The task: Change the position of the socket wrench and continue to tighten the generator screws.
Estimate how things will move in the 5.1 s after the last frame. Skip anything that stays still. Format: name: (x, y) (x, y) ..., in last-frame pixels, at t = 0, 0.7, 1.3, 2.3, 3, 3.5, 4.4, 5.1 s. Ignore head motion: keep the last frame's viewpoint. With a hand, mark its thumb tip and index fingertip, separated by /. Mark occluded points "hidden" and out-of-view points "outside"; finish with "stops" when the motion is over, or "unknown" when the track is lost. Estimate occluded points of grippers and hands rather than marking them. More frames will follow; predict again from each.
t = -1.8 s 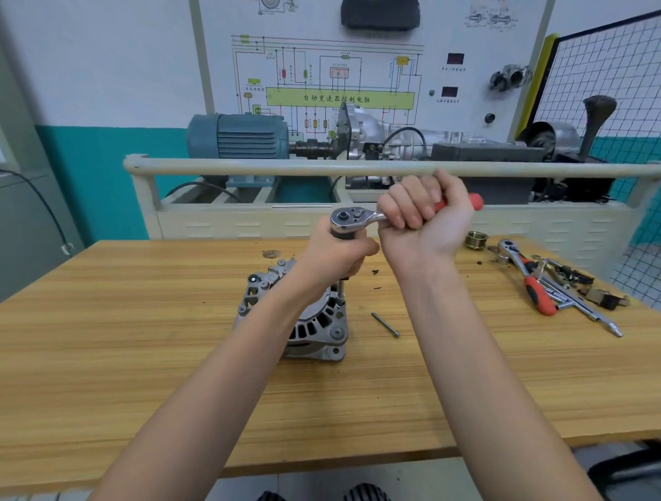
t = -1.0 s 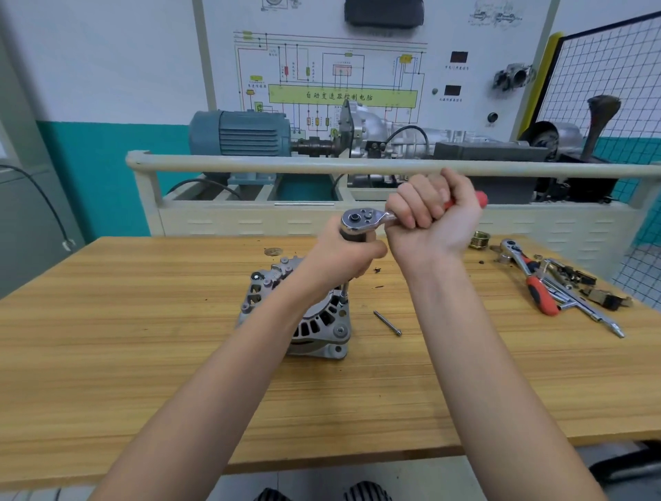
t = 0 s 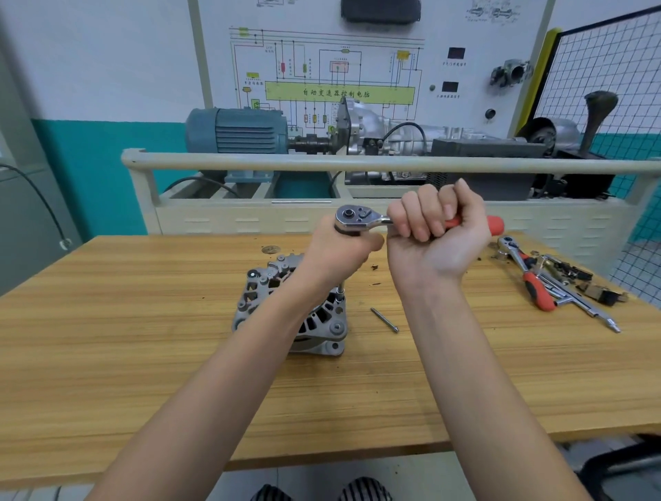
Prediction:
red-handled ratchet wrench with socket extension: (384, 220) (388, 222) (376, 206) (380, 217) (383, 218) (377, 206) (378, 212) (374, 211)
left hand: (371, 245)/(355, 244) (386, 263)/(362, 260) (383, 256)/(367, 258) (362, 242)/(356, 253) (369, 241)/(355, 241) (387, 254)/(364, 256) (391, 257)/(363, 261) (388, 259)/(361, 265)
right hand: (444, 181)/(448, 218) (439, 178)/(451, 213) (397, 152)/(421, 175) (438, 180)/(443, 215) (441, 180)/(445, 216) (401, 154)/(423, 179) (402, 153)/(424, 181) (391, 152)/(418, 176)

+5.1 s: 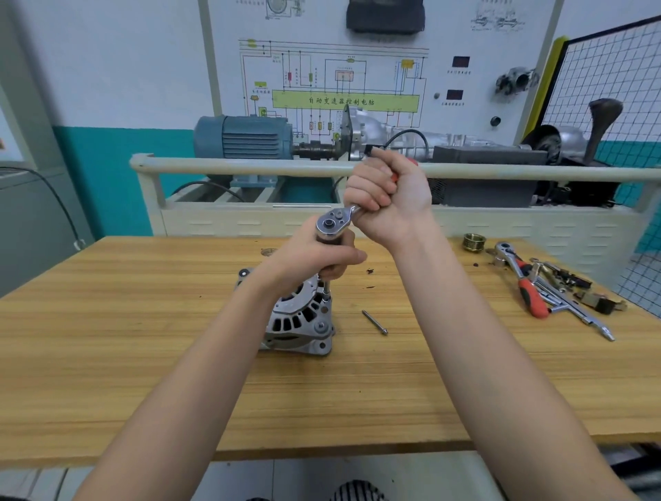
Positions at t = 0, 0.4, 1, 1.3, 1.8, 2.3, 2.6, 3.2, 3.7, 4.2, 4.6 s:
left hand: (365, 259)/(336, 263) (347, 245)/(334, 248) (351, 245)/(335, 248) (362, 256)/(334, 258) (350, 243)/(329, 243) (361, 254)/(331, 258) (345, 244)/(330, 250) (355, 254)/(330, 258) (363, 259)/(332, 263) (349, 246)/(330, 246) (368, 264)/(335, 263)
right hand: (369, 157)/(392, 179) (404, 178)/(413, 210) (404, 177)/(413, 207) (388, 163)/(405, 189) (406, 183)/(408, 217) (374, 158)/(396, 182) (408, 187)/(407, 223) (395, 174)/(407, 205) (365, 155)/(388, 177) (410, 185)/(411, 222) (373, 156)/(394, 181)

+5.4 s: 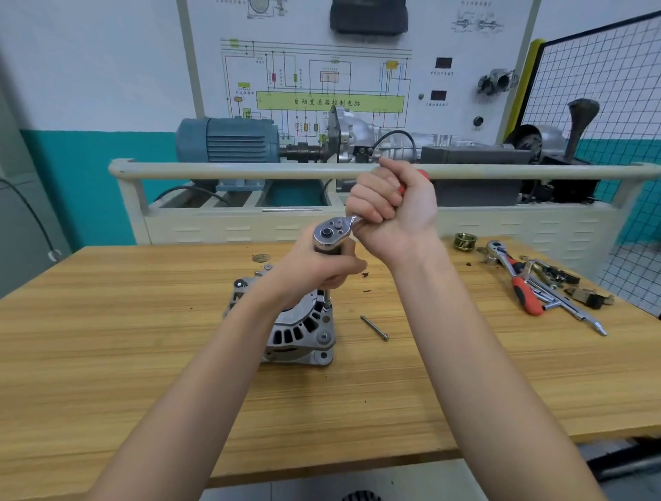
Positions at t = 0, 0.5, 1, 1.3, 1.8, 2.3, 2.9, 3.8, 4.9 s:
red-handled ratchet wrench with socket extension: (352, 221) (359, 226) (361, 235) (356, 219) (358, 232) (356, 223) stops
left hand: (365, 266)/(336, 272) (372, 274)/(347, 278) (355, 251)/(338, 253) (372, 266)/(347, 274) (357, 250)/(339, 258) (359, 268)/(335, 270) (373, 273)/(340, 276) (362, 265)/(335, 267) (361, 260)/(338, 266)
right hand: (376, 160)/(402, 188) (389, 168)/(409, 197) (422, 197)/(425, 235) (381, 164)/(405, 189) (417, 192)/(424, 232) (395, 172)/(414, 203) (368, 160)/(393, 184) (391, 168)/(412, 198) (392, 167)/(411, 198)

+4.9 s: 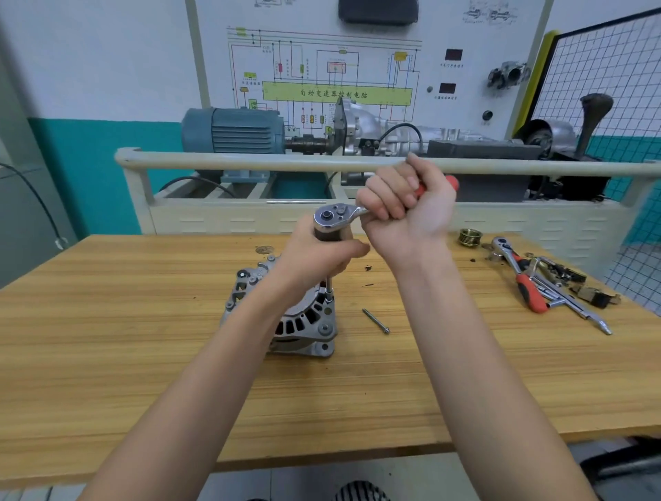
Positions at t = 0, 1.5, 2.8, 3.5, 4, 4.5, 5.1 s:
red-handled ratchet wrench with socket extension: (357, 212) (362, 219) (367, 203) (372, 217) (360, 216) (347, 205) (343, 192)
silver generator (alternator): (282, 306) (282, 306) (282, 306) (283, 298) (275, 292) (268, 277) (269, 276)
left hand: (364, 252)/(341, 257) (366, 252)/(343, 260) (367, 238)/(344, 245) (365, 235)/(340, 241) (355, 230)/(331, 238) (337, 215)/(320, 226) (341, 211)/(320, 228)
right hand: (398, 157)/(416, 189) (415, 170)/(426, 207) (406, 158)/(414, 187) (283, 316)/(298, 263) (275, 305)/(298, 264) (272, 284)/(293, 252) (383, 151)/(373, 176)

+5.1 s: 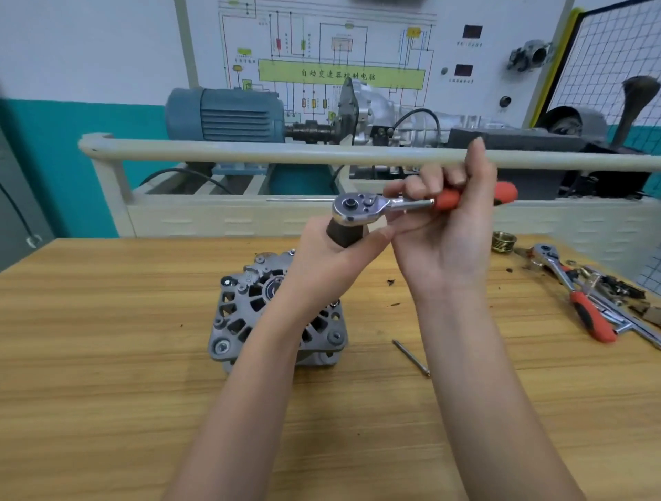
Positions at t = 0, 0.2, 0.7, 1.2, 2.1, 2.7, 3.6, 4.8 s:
left hand: (390, 230)/(361, 256) (398, 228)/(364, 249) (381, 229)/(358, 243) (404, 265)/(368, 273) (368, 227)/(356, 238) (388, 243)/(365, 261) (372, 233)/(359, 247) (380, 230)/(363, 244)
right hand: (464, 141)/(459, 183) (496, 131)/(483, 175) (492, 151)/(493, 209) (452, 137)/(476, 184) (485, 159)/(495, 213) (472, 147)/(494, 196) (484, 152)/(501, 200) (486, 155)/(502, 203)

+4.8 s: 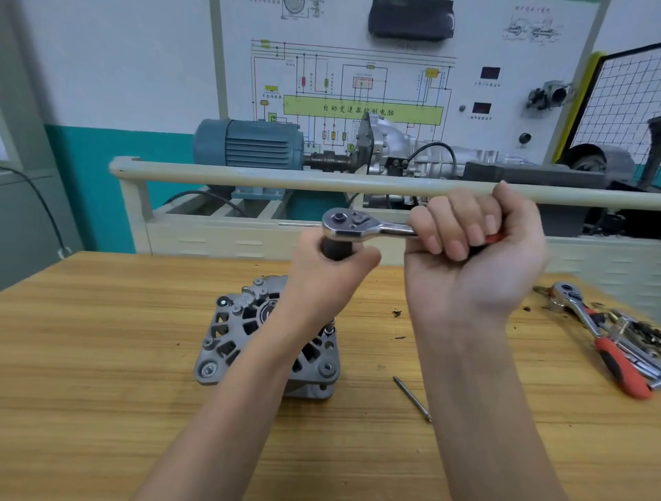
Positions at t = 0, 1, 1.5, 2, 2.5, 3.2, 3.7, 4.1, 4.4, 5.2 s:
red-handled ratchet wrench with socket extension: (393, 229) (379, 238) (387, 235) (392, 228) (391, 232) (383, 232) (404, 248) (389, 233) (389, 246) (397, 233)
left hand: (374, 257)/(354, 270) (384, 299)/(346, 298) (390, 283)/(352, 292) (372, 253)/(349, 262) (382, 265)/(355, 283) (374, 261)/(347, 277) (408, 299)/(365, 307) (387, 270)/(349, 282) (396, 305)/(352, 306) (390, 261)/(358, 278)
right hand: (482, 183)/(495, 233) (445, 162)/(466, 214) (473, 176)/(493, 229) (483, 181)/(500, 232) (471, 177)/(492, 228) (475, 178)/(490, 234) (460, 171)/(491, 220) (480, 179)/(504, 231) (457, 170)/(485, 223) (473, 178)/(503, 232)

